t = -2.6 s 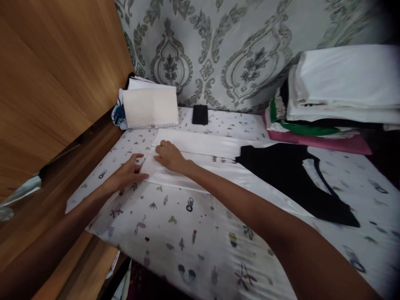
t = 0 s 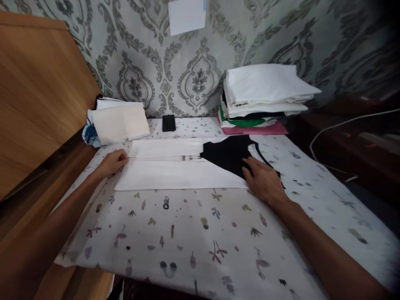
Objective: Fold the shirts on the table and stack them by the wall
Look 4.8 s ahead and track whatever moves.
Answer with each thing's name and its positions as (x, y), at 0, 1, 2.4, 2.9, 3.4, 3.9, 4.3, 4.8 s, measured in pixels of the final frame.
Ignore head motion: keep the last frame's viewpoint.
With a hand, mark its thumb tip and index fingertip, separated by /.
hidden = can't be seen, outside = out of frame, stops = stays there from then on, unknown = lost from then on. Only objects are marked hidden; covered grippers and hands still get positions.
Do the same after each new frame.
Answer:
white and black shirt: (197, 164) (197, 164) (189, 161) (203, 158) (214, 162) (213, 162) stops
left hand: (128, 160)/(126, 160) (141, 146)/(145, 142) (135, 146)/(134, 144) (161, 126)/(163, 120) (192, 140)/(194, 137) (190, 138)/(194, 133) (194, 134)/(194, 137) (198, 136)/(197, 136)
right hand: (244, 166)/(241, 158) (153, 158)/(151, 157) (125, 181)/(122, 180) (167, 169)/(165, 164) (203, 168)/(202, 171) (204, 177)/(201, 171) (204, 177)/(199, 171) (207, 178)/(198, 166)

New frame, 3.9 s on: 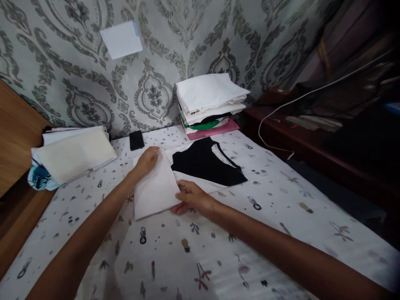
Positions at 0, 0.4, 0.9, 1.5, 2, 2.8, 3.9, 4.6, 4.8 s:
white and black shirt: (181, 177) (180, 177) (180, 176) (181, 178) (181, 178) (180, 178) (182, 185) (185, 191) (185, 191)
left hand: (157, 155)/(161, 149) (161, 150)/(162, 151) (165, 150)/(165, 150) (161, 165)/(160, 156) (153, 185)/(154, 173) (140, 176)/(139, 174) (192, 178)/(187, 167) (200, 182)/(193, 168) (175, 170)/(177, 164)
right hand: (174, 197)/(170, 190) (174, 196)/(169, 190) (177, 196)/(168, 184) (166, 166)/(161, 161) (156, 165)/(156, 158) (156, 164)/(155, 160) (195, 151)/(170, 160) (190, 142)/(184, 140) (175, 155)/(169, 151)

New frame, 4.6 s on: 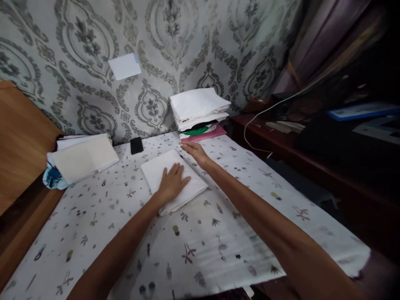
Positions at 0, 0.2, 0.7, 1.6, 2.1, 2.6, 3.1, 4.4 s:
white and black shirt: (173, 179) (173, 179) (168, 180) (169, 181) (172, 182) (174, 182) (156, 191) (203, 93)
left hand: (189, 177)/(185, 167) (168, 168)/(170, 163) (149, 162)/(149, 162) (160, 214)/(157, 217) (160, 212)/(152, 212) (169, 202)/(166, 204) (130, 191)/(132, 191) (180, 102)/(174, 94)
right hand: (181, 144)/(177, 144) (169, 156)/(165, 153) (168, 163)/(167, 156) (175, 210)/(169, 205) (173, 220)/(173, 210) (165, 163)/(159, 157) (173, 166)/(177, 165) (218, 95)/(218, 90)

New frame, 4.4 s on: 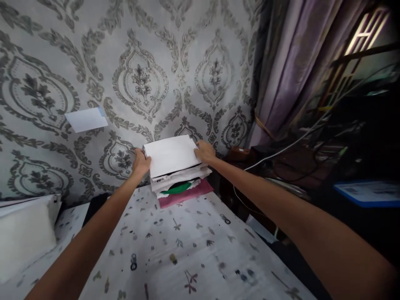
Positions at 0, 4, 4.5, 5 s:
white and black shirt: (172, 155) (126, 242) stops

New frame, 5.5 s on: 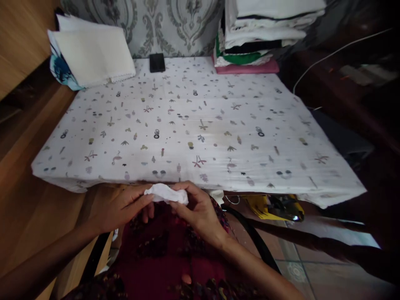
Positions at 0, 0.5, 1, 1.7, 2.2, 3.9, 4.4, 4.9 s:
white tissue: (166, 194) (191, 162) (178, 139) (241, 133) (164, 166) (166, 228) (167, 234) (183, 185)
white tissue: hidden hidden hidden (141, 129) (162, 134) hidden hidden hidden
left hand: (154, 195)/(159, 207) (156, 148)/(158, 151) (154, 113)/(150, 129) (126, 107)/(127, 116) (161, 130)/(164, 132) unknown
right hand: (169, 202)/(171, 192) (236, 159)/(247, 166) (217, 128)/(215, 145) (264, 95)/(249, 127) (162, 133)/(163, 137) (162, 212)/(156, 211) (159, 212)/(152, 211) (192, 187)/(187, 177)

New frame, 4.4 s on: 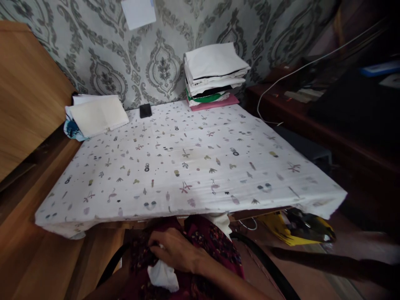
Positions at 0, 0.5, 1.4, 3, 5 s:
white tissue: (162, 276) (165, 213) (174, 183) hidden hidden
right hand: (153, 248)/(147, 249) (172, 214)/(168, 205) (172, 174)/(172, 173) unknown

